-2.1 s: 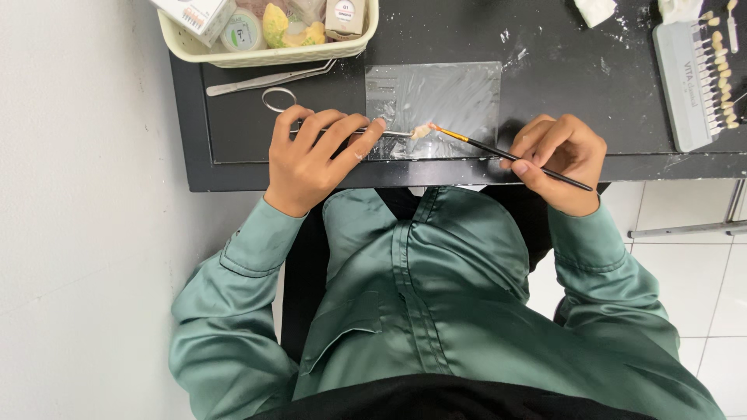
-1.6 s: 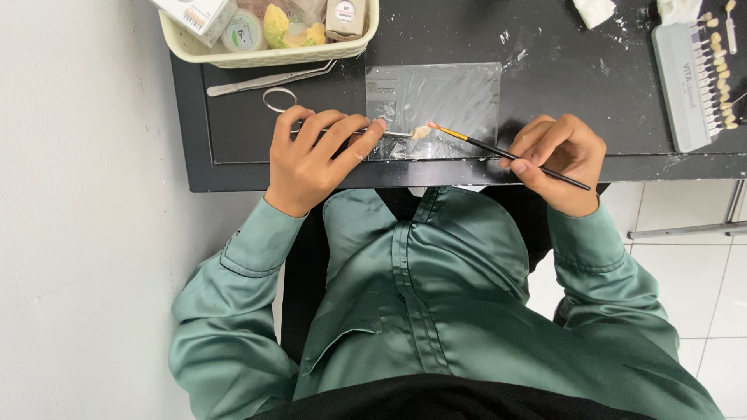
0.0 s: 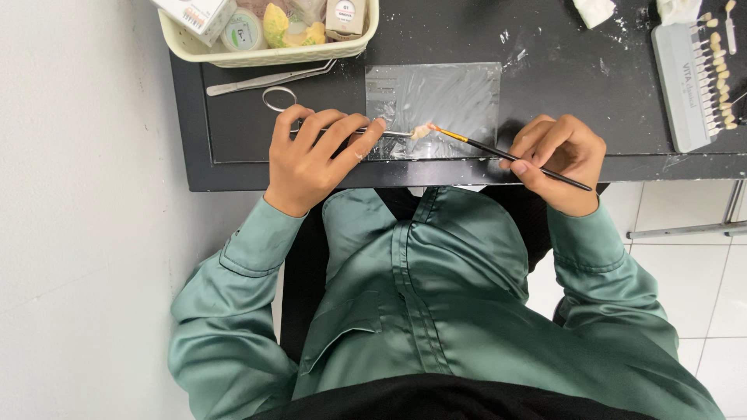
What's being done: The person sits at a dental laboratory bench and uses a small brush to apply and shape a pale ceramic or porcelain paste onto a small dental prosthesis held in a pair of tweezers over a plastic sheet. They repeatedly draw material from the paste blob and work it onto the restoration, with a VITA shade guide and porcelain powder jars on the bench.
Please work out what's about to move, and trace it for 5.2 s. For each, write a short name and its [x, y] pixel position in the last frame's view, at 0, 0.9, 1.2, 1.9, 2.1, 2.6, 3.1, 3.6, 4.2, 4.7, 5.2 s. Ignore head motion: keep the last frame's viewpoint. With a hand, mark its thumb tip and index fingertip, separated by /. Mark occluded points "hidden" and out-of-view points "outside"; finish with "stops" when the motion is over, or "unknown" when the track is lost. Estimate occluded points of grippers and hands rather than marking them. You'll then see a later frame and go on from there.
small black-handled brush: [510, 157] [515, 161] [514, 157] [516, 160] [514, 154] [520, 155] [521, 142] stops
right hand: [516, 159]/[540, 160] [519, 161]/[546, 163] [518, 159]/[543, 161] [520, 158]/[545, 159] [519, 155]/[545, 157] [523, 155]/[547, 159] [525, 141]/[548, 143] stops

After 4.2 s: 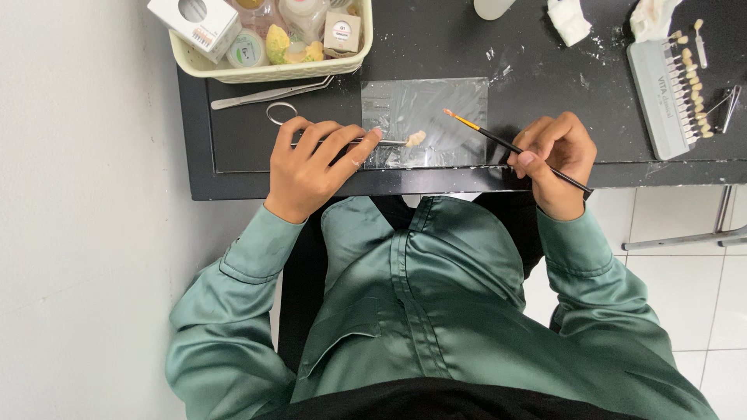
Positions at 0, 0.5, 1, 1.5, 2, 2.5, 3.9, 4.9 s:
small black-handled brush: [517, 150] [516, 151] [516, 150] [515, 145] [517, 147] [517, 147] [515, 139] [507, 137]

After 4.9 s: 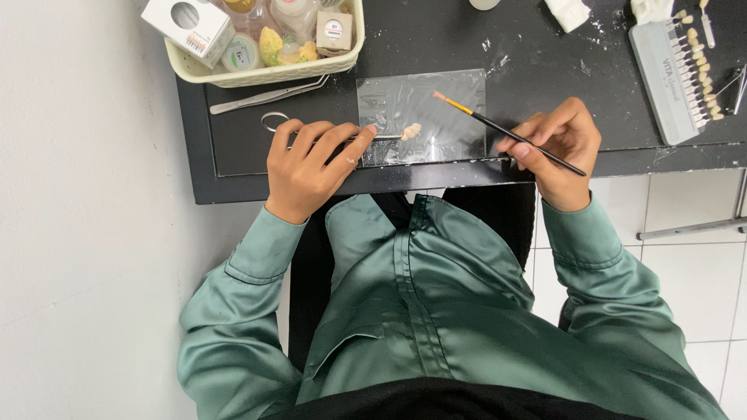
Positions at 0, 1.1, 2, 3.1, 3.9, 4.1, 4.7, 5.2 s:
small black-handled brush: [510, 134] [506, 144] [502, 130] [505, 146] [506, 144] [508, 146] [499, 146] [499, 146]

